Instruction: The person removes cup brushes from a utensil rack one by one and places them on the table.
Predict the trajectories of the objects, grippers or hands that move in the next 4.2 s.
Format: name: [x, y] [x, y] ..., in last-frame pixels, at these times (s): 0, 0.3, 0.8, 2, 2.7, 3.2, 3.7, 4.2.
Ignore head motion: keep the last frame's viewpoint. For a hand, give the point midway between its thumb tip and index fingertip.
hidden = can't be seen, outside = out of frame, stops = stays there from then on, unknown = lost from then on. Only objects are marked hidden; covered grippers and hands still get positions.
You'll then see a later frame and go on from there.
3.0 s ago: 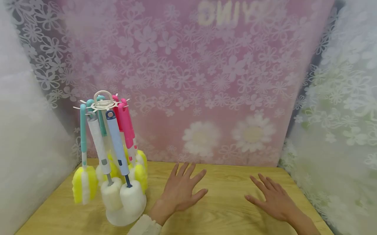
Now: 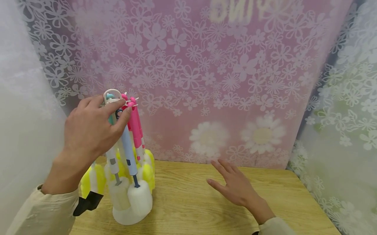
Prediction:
pink-handled yellow sponge brush: [140, 151] [140, 151] [140, 151] [143, 148] [163, 155] [178, 169] [180, 188] [180, 197]
right hand: [214, 170] [205, 162] [180, 148] [143, 141] [167, 150] [182, 160] [182, 177] [183, 190]

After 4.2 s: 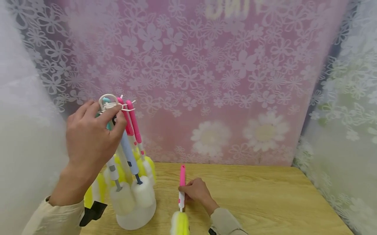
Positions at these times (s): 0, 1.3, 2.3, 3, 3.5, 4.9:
pink-handled yellow sponge brush: [141, 148] [141, 148] [133, 157] [137, 156] [167, 151] [197, 197]
left hand: [124, 108] [118, 112] stops
right hand: [185, 192] [192, 186] [137, 147] [140, 146] [172, 142] [199, 188]

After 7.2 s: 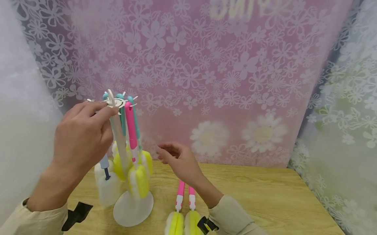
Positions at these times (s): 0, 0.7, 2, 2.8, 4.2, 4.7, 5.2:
pink-handled yellow sponge brush: [135, 154] [133, 150] [215, 169] [213, 199] stops
left hand: [116, 113] [124, 110] [123, 109] [124, 109] [127, 111] [121, 113] [119, 109]
right hand: [162, 149] [135, 143] [216, 156] [215, 192] [215, 173] [198, 162] [159, 155]

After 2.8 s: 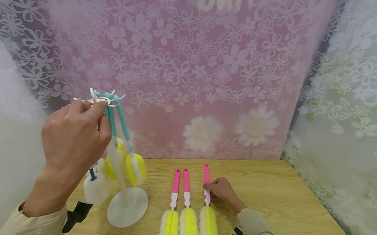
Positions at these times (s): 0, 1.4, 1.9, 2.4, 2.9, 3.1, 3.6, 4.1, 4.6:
teal-handled yellow sponge brush: [129, 145] [129, 145] [129, 145] [129, 145] [120, 152] [120, 151] [136, 155] [212, 155] [230, 191]
left hand: [106, 108] [110, 110] [104, 112] [101, 108] [101, 108] [102, 108] [99, 110] [96, 112] [107, 111]
right hand: [209, 188] [208, 169] [189, 160] [147, 154] [126, 144] [124, 144] [141, 145] [215, 144] [231, 182]

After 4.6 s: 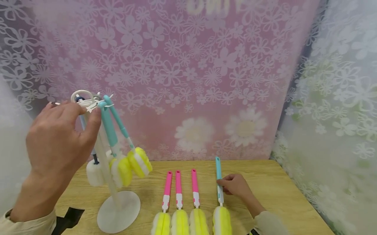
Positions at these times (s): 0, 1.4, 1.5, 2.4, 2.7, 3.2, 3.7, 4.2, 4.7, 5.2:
teal-handled yellow sponge brush: [220, 191] [211, 198] stops
teal-handled yellow sponge brush: [115, 150] [115, 150] [115, 150] [115, 150] [110, 152] [110, 153] [114, 159] [194, 147] [238, 176] [232, 193]
left hand: [95, 113] [92, 114] [90, 114] [95, 110] [95, 110] [93, 111] [92, 111] [90, 111] [91, 111] [103, 111]
right hand: [222, 182] [218, 179] [214, 176] [128, 152] [116, 146] [119, 147] [128, 151] [200, 143] [240, 166] [234, 187]

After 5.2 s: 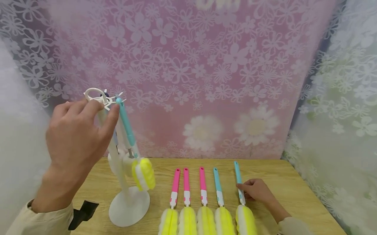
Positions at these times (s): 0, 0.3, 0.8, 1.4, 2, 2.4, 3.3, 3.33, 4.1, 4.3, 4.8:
teal-handled yellow sponge brush: [135, 149] [135, 149] [135, 149] [135, 149] [135, 149] [135, 149] [119, 153] [119, 153] [189, 148] [218, 143] [269, 163]
left hand: [113, 109] [112, 109] [112, 109] [111, 107] [102, 112] [107, 111] [111, 111] [111, 111] [102, 111] [106, 109] [109, 111]
right hand: [243, 187] [239, 190] [237, 192] [241, 184] [216, 160] [160, 154] [127, 145] [128, 145] [192, 141] [222, 137] [269, 153]

